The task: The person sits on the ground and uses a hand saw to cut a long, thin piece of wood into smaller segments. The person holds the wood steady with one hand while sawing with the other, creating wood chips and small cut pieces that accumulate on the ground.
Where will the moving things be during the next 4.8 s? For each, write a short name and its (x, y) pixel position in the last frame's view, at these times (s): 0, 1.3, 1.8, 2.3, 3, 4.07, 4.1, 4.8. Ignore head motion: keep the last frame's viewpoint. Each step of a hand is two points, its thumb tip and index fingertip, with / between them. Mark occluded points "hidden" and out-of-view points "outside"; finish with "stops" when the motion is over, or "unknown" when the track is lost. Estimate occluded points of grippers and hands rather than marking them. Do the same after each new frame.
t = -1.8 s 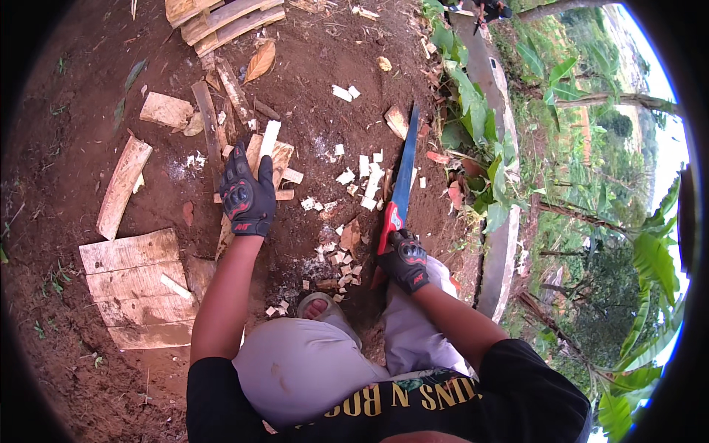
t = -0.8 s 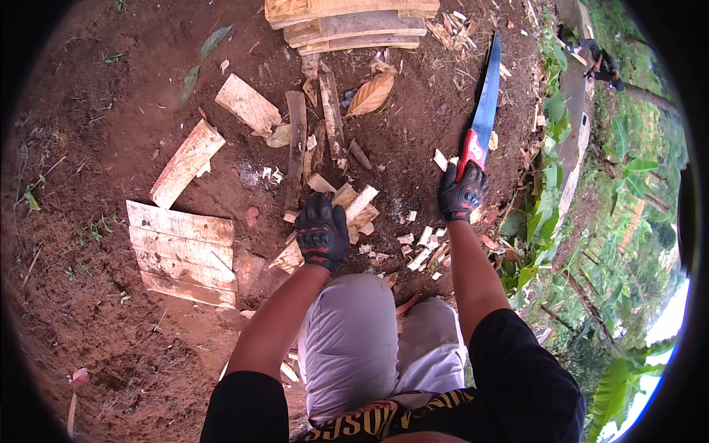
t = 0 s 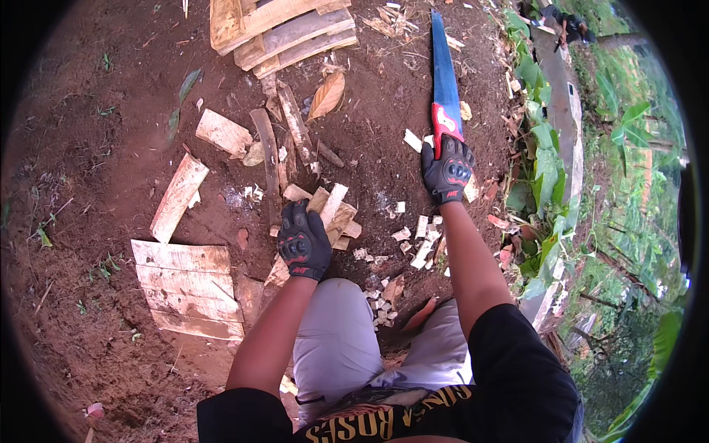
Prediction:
hand saw with red handle: (445, 94) (454, 342) (424, 333) (390, 318) (378, 337) (359, 286) (356, 278) (384, 287)
long thin pale wood strip: (333, 204) (245, 388) (289, 210) (286, 229) (259, 310) (267, 290) (267, 289) (301, 203)
left hand: (312, 214)/(305, 200) (330, 239)/(297, 192) (297, 246)/(273, 206) (293, 262)/(260, 236) (278, 201)/(271, 198) (281, 209)/(277, 208) stops
right hand: (426, 144)/(444, 137) (462, 385)/(457, 375) (444, 381)/(439, 371) (421, 366)/(417, 363) (384, 363)/(397, 363) (383, 320)/(386, 297) (381, 313)/(383, 290) (441, 339)/(443, 323)

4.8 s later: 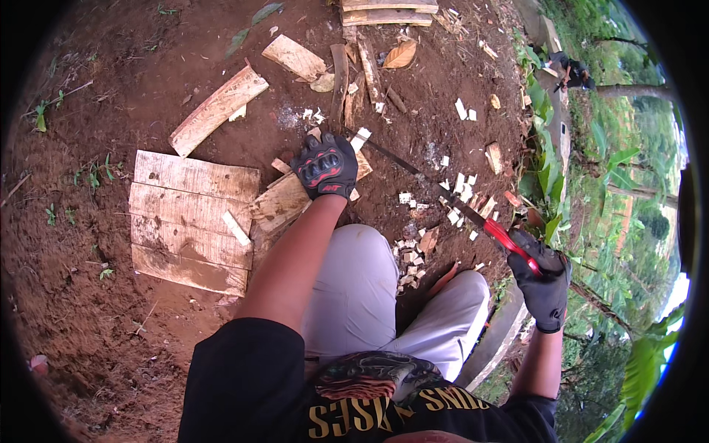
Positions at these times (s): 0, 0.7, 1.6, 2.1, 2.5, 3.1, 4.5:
hand saw with red handle: (460, 205) (438, 187) (448, 192) (452, 195) (455, 199) (424, 178) (481, 272)
right hand: (511, 256)/(515, 236) (482, 234)/(485, 211) (495, 235)/(495, 209) (486, 233)/(488, 205) (476, 233)/(474, 204) (446, 214)/(445, 187) (479, 310)/(490, 286)

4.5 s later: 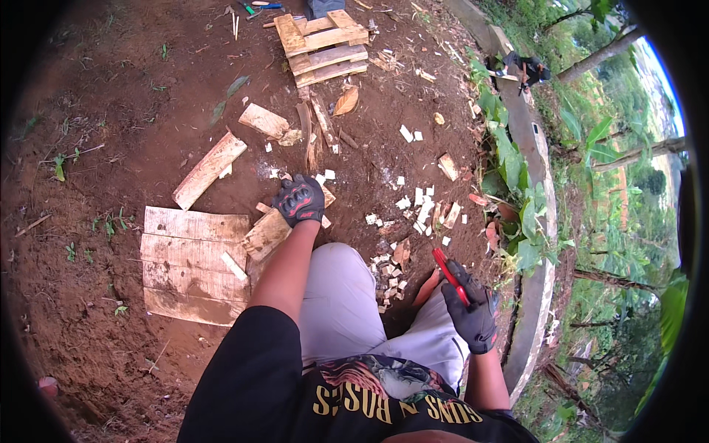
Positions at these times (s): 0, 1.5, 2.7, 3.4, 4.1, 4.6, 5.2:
hand saw with red handle: (438, 255) (444, 282) (456, 294) (453, 287) (455, 288) (448, 226) (429, 188)
long thin pale wood strip: (319, 179) (300, 207) (253, 317) (205, 287) (192, 252) (197, 248) (189, 243)
left hand: (307, 179)/(298, 183) (305, 239)/(270, 205) (343, 181)/(337, 167) (399, 159)/(404, 125) (321, 194)/(341, 172) stops
right hand: (447, 290)/(450, 265) (459, 333)/(467, 315) (468, 329)/(472, 313) (468, 329)/(474, 314) (470, 332)/(475, 318) (436, 280)/(441, 261) (393, 231)/(411, 209)

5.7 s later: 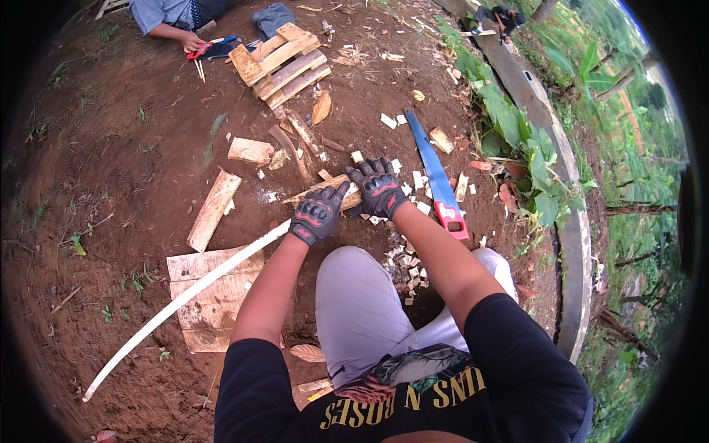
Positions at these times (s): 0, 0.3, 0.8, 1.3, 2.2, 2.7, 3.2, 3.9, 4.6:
hand saw with red handle: (436, 177) (436, 177) (436, 177) (436, 177) (440, 180) (453, 196) (429, 209) (429, 222) (427, 201)
long thin pale wood strip: (219, 271) (244, 268) (234, 276) (241, 271) (237, 273) (232, 277) (237, 274) stops
left hand: (332, 208)/(343, 185) (346, 205)/(340, 178) (357, 203)/(333, 175) (342, 165)/(336, 174) stops
right hand: (354, 213)/(348, 170) (353, 207)/(354, 169) (350, 221)/(346, 175) (355, 211)/(352, 176) (450, 236)/(456, 214) (475, 236)/(479, 211) (460, 254)/(464, 232) (460, 267)/(461, 242) (461, 242)/(460, 225)

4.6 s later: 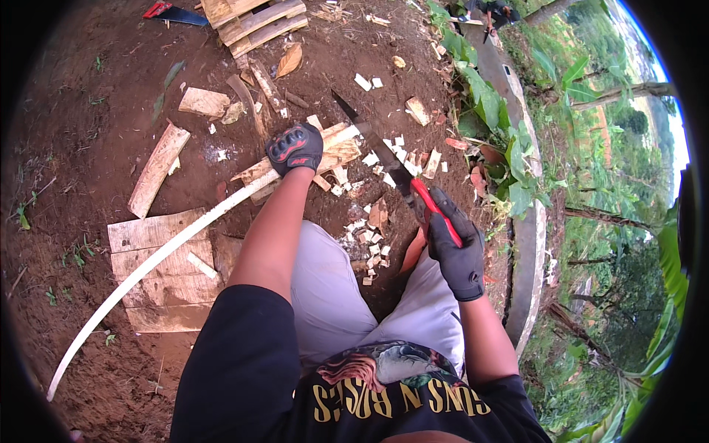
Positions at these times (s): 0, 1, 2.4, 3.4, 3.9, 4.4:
hand saw with red handle: (399, 172) (401, 173) (424, 201) (427, 197) (432, 207) (436, 213)
right hand: (435, 222)/(434, 203) (434, 220)/(435, 197) (459, 251)/(457, 223) (472, 250)/(468, 225) (470, 260)/(468, 235) (451, 263)/(456, 229)

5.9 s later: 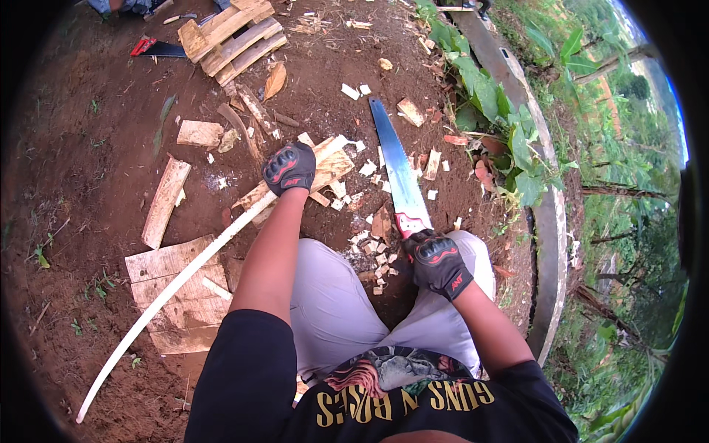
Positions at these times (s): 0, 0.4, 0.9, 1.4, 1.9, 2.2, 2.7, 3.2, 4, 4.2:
hand saw with red handle: (401, 177) (405, 152) (405, 152) (405, 152) (405, 152) (405, 152) (405, 152) (401, 154) (424, 215) (429, 185)
long thin pale wood strip: (191, 269) (192, 268) (203, 256) (194, 258) (193, 261) (193, 264) (195, 262) (195, 259) (190, 260) (195, 257)
left hand: (298, 144)/(295, 156) (295, 146)/(292, 159) (294, 146)/(292, 159) (295, 147)/(292, 159) (301, 145)/(299, 158) (313, 141)/(306, 152) (327, 136)/(318, 141) stops
right hand: (402, 260)/(408, 248) (348, 145)/(351, 146) (346, 149)/(348, 152) (364, 164)/(366, 162) (339, 146)/(335, 142) (351, 144)/(348, 140) (365, 144)/(364, 140) (400, 193)/(407, 166) (423, 249)/(430, 244) (454, 240)/(456, 239)

